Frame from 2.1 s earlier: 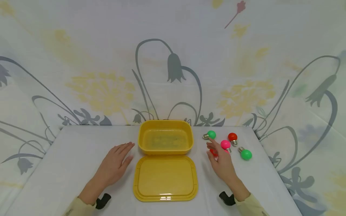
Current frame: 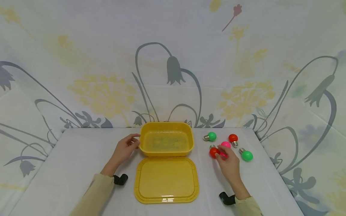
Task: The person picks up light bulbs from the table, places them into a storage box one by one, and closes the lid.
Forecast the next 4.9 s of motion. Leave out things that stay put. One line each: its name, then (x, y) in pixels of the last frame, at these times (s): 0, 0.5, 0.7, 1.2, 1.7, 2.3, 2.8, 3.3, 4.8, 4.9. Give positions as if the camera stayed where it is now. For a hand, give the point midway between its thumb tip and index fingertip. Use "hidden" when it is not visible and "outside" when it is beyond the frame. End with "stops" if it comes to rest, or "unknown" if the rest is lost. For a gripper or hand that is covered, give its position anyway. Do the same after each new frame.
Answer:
red light bulb: (214, 152) (213, 151) (213, 151) (211, 150) (210, 151) (210, 151) (210, 151) (211, 149) (209, 146) (209, 146)
right hand: (218, 150) (216, 148) (214, 148) (210, 149) (210, 150) (210, 150) (210, 150) (211, 149) (210, 146) (210, 146)

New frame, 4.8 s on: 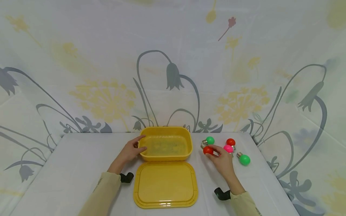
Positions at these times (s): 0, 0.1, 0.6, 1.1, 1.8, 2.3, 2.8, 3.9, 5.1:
red light bulb: (208, 150) (207, 150) (205, 149) (203, 146) (198, 145) (196, 144) (194, 144) (186, 142) (173, 137)
right hand: (208, 149) (208, 149) (206, 148) (204, 146) (200, 144) (198, 144) (196, 144) (188, 141) (176, 135)

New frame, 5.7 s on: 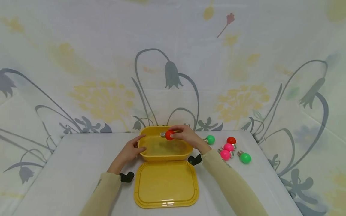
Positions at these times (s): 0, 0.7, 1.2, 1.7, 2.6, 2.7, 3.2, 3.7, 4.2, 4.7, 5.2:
red light bulb: (168, 135) (166, 135) (163, 136) (162, 137) (162, 139) (162, 139) (163, 140) (163, 142) (161, 144) (148, 152) (148, 152)
right hand: (171, 133) (169, 132) (166, 133) (164, 134) (165, 137) (165, 137) (165, 138) (165, 137) (165, 137) (164, 135) (165, 132)

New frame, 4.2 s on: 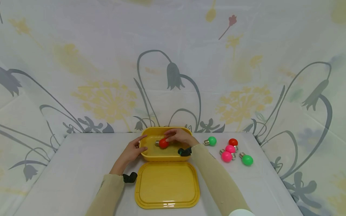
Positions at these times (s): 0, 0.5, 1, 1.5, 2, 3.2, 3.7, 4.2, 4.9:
red light bulb: (163, 144) (148, 152) stops
right hand: (167, 137) (166, 136) (167, 133) (170, 130) (177, 128) (203, 129) (212, 133) (214, 137) (211, 139)

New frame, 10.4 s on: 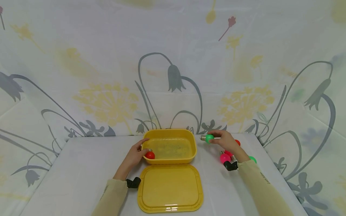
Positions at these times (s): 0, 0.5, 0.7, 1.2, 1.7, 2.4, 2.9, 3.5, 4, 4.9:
green light bulb: (208, 139) (207, 138) (207, 137) (206, 136) (203, 136) (199, 137) (195, 138) (189, 137) (184, 136) (178, 136)
right hand: (209, 137) (209, 136) (208, 136) (207, 135) (204, 134) (199, 135) (196, 136) (190, 136) (186, 135) (179, 135)

